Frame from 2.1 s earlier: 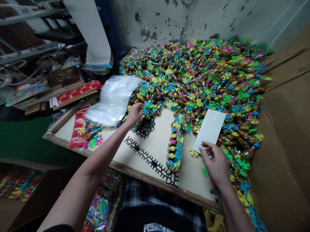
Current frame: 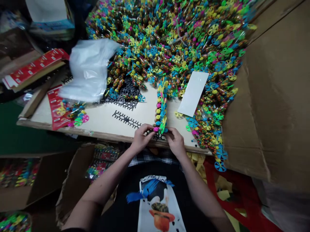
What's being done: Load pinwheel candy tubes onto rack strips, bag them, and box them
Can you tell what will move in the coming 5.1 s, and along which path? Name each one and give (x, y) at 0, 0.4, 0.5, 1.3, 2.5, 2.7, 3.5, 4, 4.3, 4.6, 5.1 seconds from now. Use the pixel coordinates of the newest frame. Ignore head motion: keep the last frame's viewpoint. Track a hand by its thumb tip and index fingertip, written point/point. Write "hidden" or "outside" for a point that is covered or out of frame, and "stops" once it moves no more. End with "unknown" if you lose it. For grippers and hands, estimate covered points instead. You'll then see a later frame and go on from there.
empty black rack strip: (135, 124) (135, 124) (135, 124) (136, 124) (104, 114) stops
yellow-capped blue pinwheel candy tube: hidden hidden hidden hidden hidden hidden (145, 110) (143, 118) (157, 131) (160, 132) (160, 132)
blue-capped green pinwheel candy tube: hidden hidden hidden hidden (178, 85) (192, 88) (184, 121) (180, 130) (172, 131) (169, 132) (167, 132)
left hand: (155, 131)/(154, 131) (156, 130)/(155, 129) (157, 130)/(157, 128) (150, 133)/(152, 125) (145, 82)/(150, 80) (150, 77)/(154, 77) (146, 113)/(145, 111) (145, 123)/(142, 119) (156, 135)/(157, 131) (159, 137)/(160, 135) (159, 136)/(162, 134)
right hand: (165, 133)/(163, 130) (164, 133)/(163, 129) (164, 132)/(163, 128) (168, 131)/(165, 126) (179, 85)/(179, 82) (191, 91)/(190, 90) (179, 128)/(180, 123) (173, 132)/(175, 131) (170, 132)/(170, 131) (167, 135)/(167, 131) (165, 135)/(165, 134)

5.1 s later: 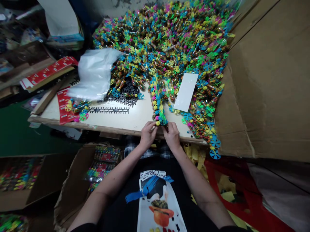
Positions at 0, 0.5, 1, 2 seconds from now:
left hand: (157, 126)/(159, 124) (157, 126)/(159, 124) (156, 125)/(159, 124) (162, 101)/(155, 85)
right hand: (162, 125)/(163, 126) (161, 126)/(160, 125) (162, 125)/(160, 127) (182, 96)/(192, 85)

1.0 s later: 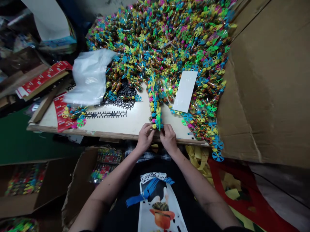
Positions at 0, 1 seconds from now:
left hand: (154, 129)/(158, 127) (159, 103)/(151, 87)
right hand: (161, 128)/(159, 130) (181, 96)/(191, 84)

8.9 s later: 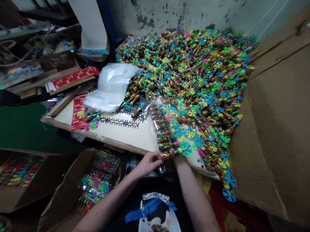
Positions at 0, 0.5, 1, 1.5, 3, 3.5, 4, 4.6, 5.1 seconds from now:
rack strip loaded with pinwheel candy tubes: hidden (168, 130) (168, 131) (165, 125) (164, 122) stops
left hand: (165, 162)/(159, 163) (167, 159)/(165, 159) (166, 163)/(159, 166) (159, 162)/(153, 165) (151, 142)/(149, 130) (149, 139)/(149, 129) (154, 138)/(151, 129) (147, 138)/(147, 129) (150, 141)/(154, 138)

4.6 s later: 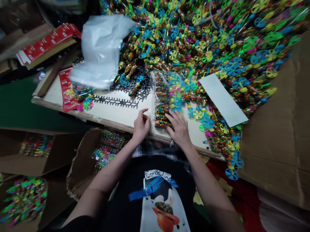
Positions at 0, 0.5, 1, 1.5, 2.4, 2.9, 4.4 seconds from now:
left hand: (149, 119)/(148, 109) (152, 123)/(156, 119) (151, 123)/(154, 121) (151, 119)/(151, 120) (154, 114)/(153, 117) (154, 108)/(154, 110) (152, 122)/(153, 122)
right hand: (167, 124)/(164, 114) (167, 124)/(164, 114) (167, 124)/(165, 115) (169, 125)/(167, 115) (158, 125)/(160, 106) (159, 125)/(159, 116) (156, 124)/(156, 114)

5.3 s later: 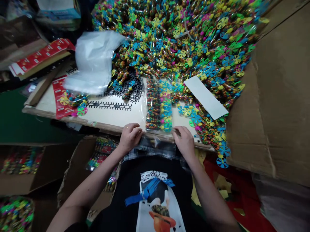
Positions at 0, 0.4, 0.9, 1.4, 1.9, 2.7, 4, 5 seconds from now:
clear plastic bag: (159, 108) (154, 112) (151, 112) (149, 114) (150, 114) (153, 117) (158, 101) (158, 100)
left hand: (142, 131)/(141, 132) (125, 139)/(132, 146) (135, 147)/(134, 147) (133, 153)/(133, 146) (135, 147)/(133, 150) (125, 143)/(126, 142) (137, 115)/(137, 120) (142, 113)/(141, 115)
right hand: (175, 131)/(172, 131) (149, 143)/(147, 142) (139, 147)/(137, 146) (133, 150)/(133, 152) (136, 152)/(135, 155) (205, 192)/(210, 202) (172, 130)/(172, 127) (171, 112)/(172, 113)

